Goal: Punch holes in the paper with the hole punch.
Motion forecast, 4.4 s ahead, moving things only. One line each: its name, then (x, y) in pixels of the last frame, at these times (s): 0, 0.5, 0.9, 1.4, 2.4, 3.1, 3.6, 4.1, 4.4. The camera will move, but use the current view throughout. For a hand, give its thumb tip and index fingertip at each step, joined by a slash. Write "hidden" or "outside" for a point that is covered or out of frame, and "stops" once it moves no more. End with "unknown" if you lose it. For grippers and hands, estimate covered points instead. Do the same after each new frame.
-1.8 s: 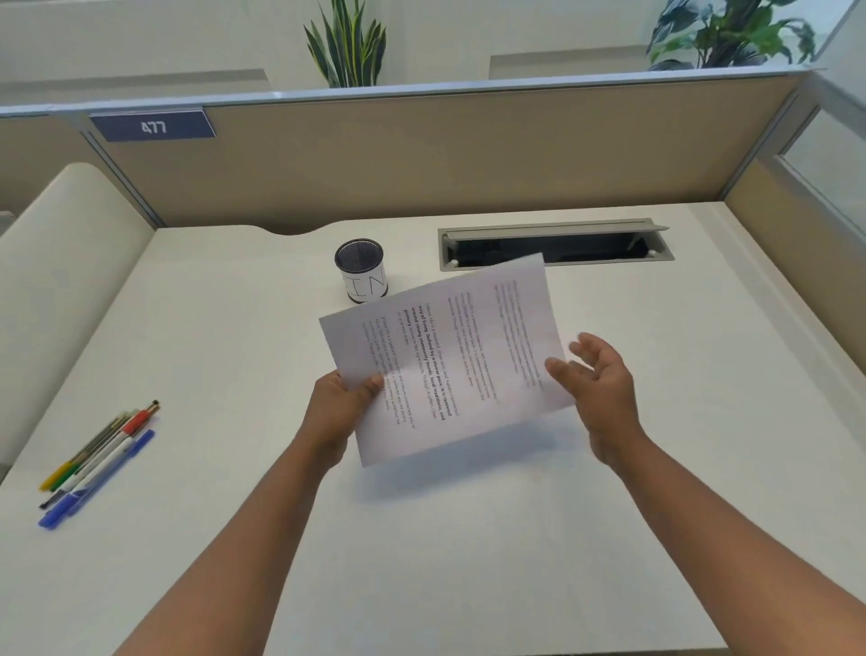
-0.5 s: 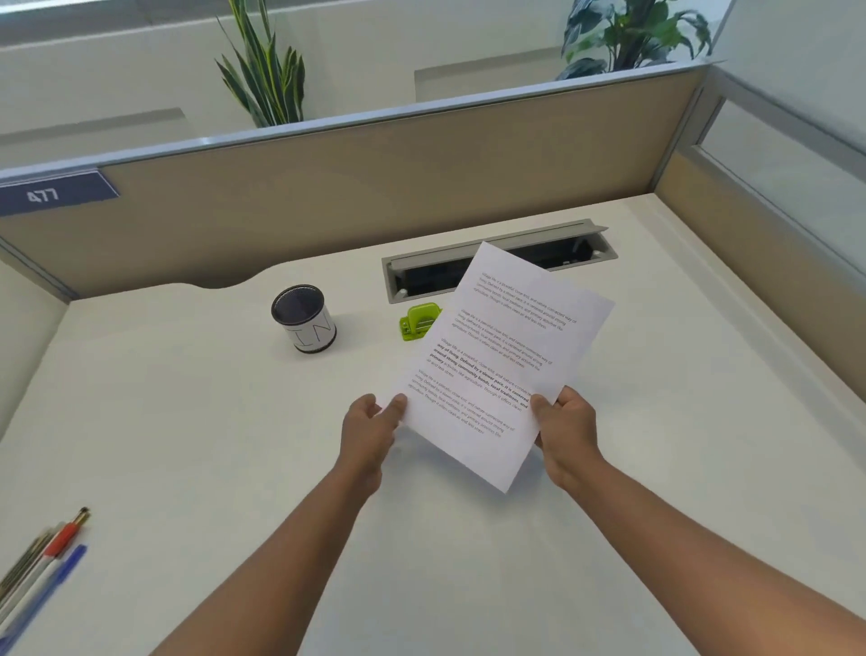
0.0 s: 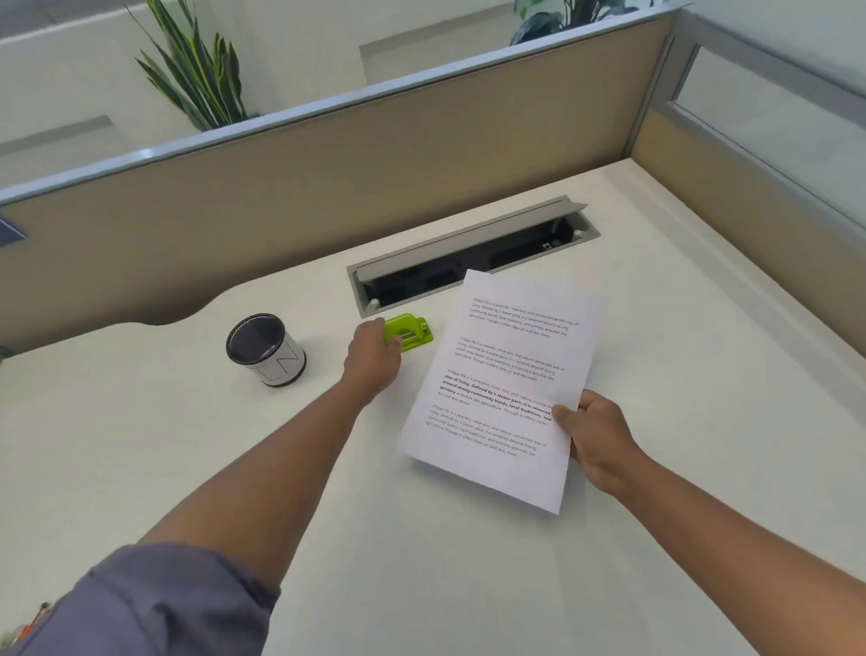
stack of printed white papers: (505, 383) (495, 384) (498, 409) (485, 485) (467, 494) stops
lime green hole punch: (407, 331) (406, 339) (380, 422) (376, 539) (385, 546) (383, 548) (384, 543) (383, 551) (383, 556)
left hand: (393, 338)/(389, 335) (403, 327)/(398, 336) (376, 412)/(363, 420) (368, 514)/(356, 535) (378, 518)/(370, 534) (388, 524)/(362, 523) (388, 526)/(354, 524) (385, 528)/(364, 524) (383, 531)/(364, 529)
right hand: (556, 412)/(549, 398) (549, 405)/(538, 392) (553, 421)/(538, 408) (539, 475)/(522, 469) (523, 486)/(507, 477) stops

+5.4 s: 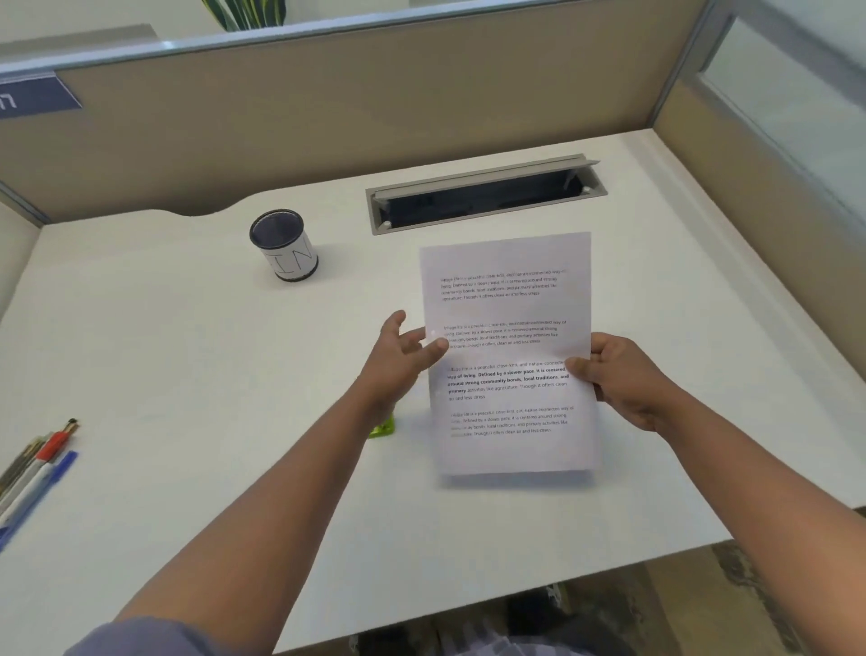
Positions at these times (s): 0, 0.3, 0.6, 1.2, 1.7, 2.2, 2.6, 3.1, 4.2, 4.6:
stack of printed white papers: (510, 356) (536, 327) (618, 280) (663, 299) (613, 269) (614, 262) (630, 280) (622, 292) (635, 297) (649, 293)
left hand: (446, 344)/(407, 316) (485, 326)/(486, 312) (541, 284)/(555, 282) (582, 308)/(598, 299) (557, 301)/(562, 285) (570, 315)/(569, 292) (509, 274)/(505, 259) (525, 291)/(532, 274) (542, 248)/(563, 258) (585, 231)/(616, 243)
right hand: (569, 364)/(556, 350) (601, 344)/(587, 330) (655, 327)/(652, 312) (681, 350)/(679, 340) (686, 356)/(684, 347) (648, 352)/(657, 330) (700, 343)/(704, 318) (693, 350)/(693, 336) (738, 326)/(765, 301) (715, 301)/(703, 298)

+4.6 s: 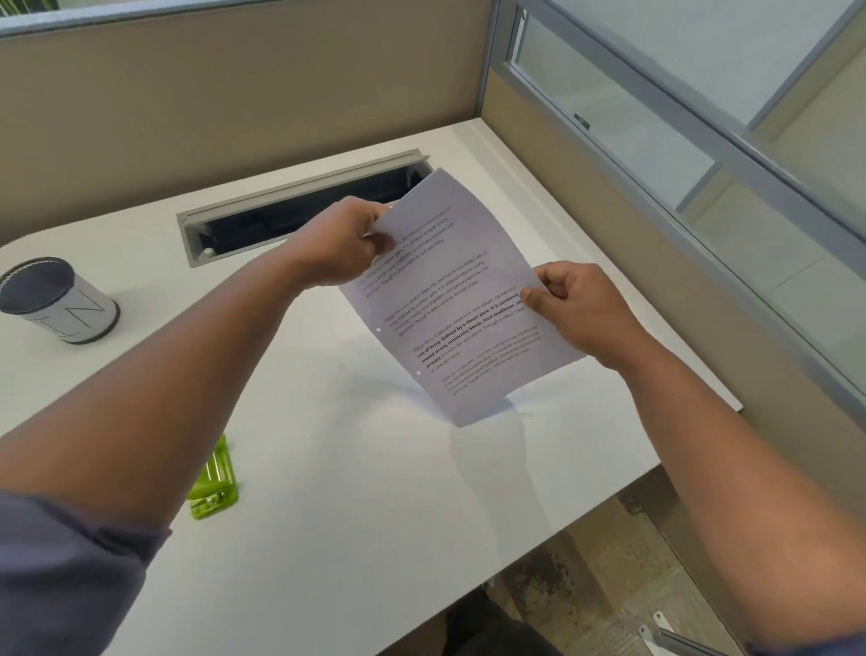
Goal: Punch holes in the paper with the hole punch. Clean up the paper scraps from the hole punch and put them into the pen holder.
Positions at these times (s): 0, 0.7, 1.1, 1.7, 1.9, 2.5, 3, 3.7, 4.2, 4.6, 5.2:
stack of printed white papers: (456, 300) (502, 300) (499, 320) stops
lime green hole punch: (212, 480) (212, 480) (212, 480) (212, 480) (212, 480) (212, 480) (208, 478) (203, 474) (204, 474) (203, 474) (141, 479)
left hand: (390, 241)/(415, 252) (455, 316)/(429, 296) (458, 324)/(427, 293) (462, 328)/(439, 308) (461, 327)/(438, 306) (412, 344)/(397, 317) (240, 429)/(237, 411) (205, 464)/(176, 459) (208, 467)/(163, 470) (207, 465)/(167, 472) (135, 477)/(99, 483)
right hand: (525, 292)/(515, 292) (556, 289)/(549, 287) (549, 303)/(545, 303) (524, 303)/(538, 275) (506, 317)/(520, 286) (455, 336)/(470, 297) (277, 442)/(279, 383) (217, 514)/(217, 429) (215, 518)/(218, 429) (214, 518)/(215, 430) (214, 521)/(212, 412)

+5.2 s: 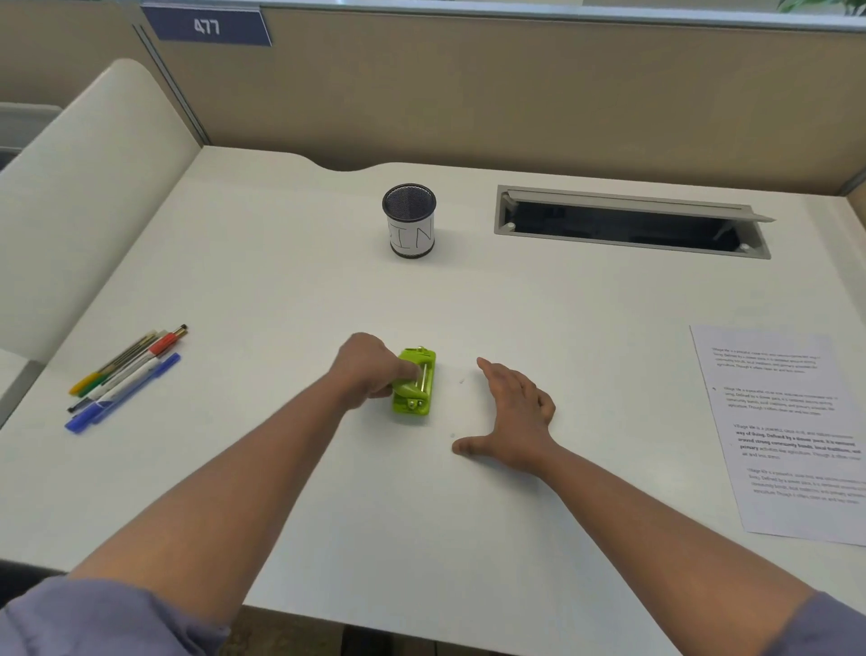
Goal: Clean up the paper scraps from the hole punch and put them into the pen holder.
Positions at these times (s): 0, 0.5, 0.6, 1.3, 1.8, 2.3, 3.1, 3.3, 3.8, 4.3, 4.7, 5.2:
lime green hole punch: (414, 380) (375, 375) stops
left hand: (416, 377)/(392, 367) (381, 371)/(356, 357) (382, 370)/(358, 357) (337, 330)/(342, 329) (332, 344)/(342, 338) (332, 346)/(342, 338) (335, 352)/(345, 335) (335, 354)/(346, 335) (333, 353)/(346, 334) stops
right hand: (452, 447)/(481, 360) (453, 446)/(480, 358) (452, 446)/(480, 359) (455, 434)/(450, 423) (454, 432)/(454, 441) (485, 440)/(465, 439) (426, 198)/(421, 207) (423, 199)/(411, 203) (429, 211)/(421, 203) (463, 355)/(459, 356) (468, 383)/(483, 389) (474, 376)/(471, 388)

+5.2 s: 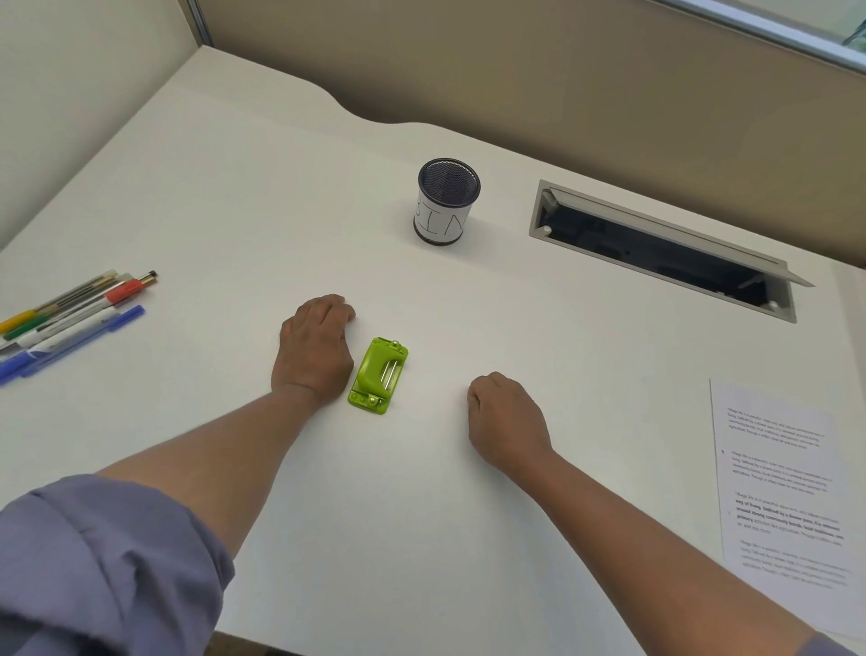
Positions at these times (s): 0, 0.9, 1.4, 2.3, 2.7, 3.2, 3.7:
lime green hole punch: (377, 375) (377, 375) (377, 375) (377, 375) (380, 375) (411, 347) (538, 292)
left hand: (332, 332)/(347, 321) (332, 333)/(347, 319) (333, 338)/(347, 320) (333, 333)/(347, 319) (374, 374)/(350, 357) (410, 374)/(399, 339) (527, 300)/(531, 273)
right hand: (487, 398)/(483, 411) (481, 207)/(480, 210) (465, 182)/(458, 177) (426, 298)/(410, 285) (400, 372)/(383, 340) (433, 353)/(426, 330) (553, 308)/(566, 291)

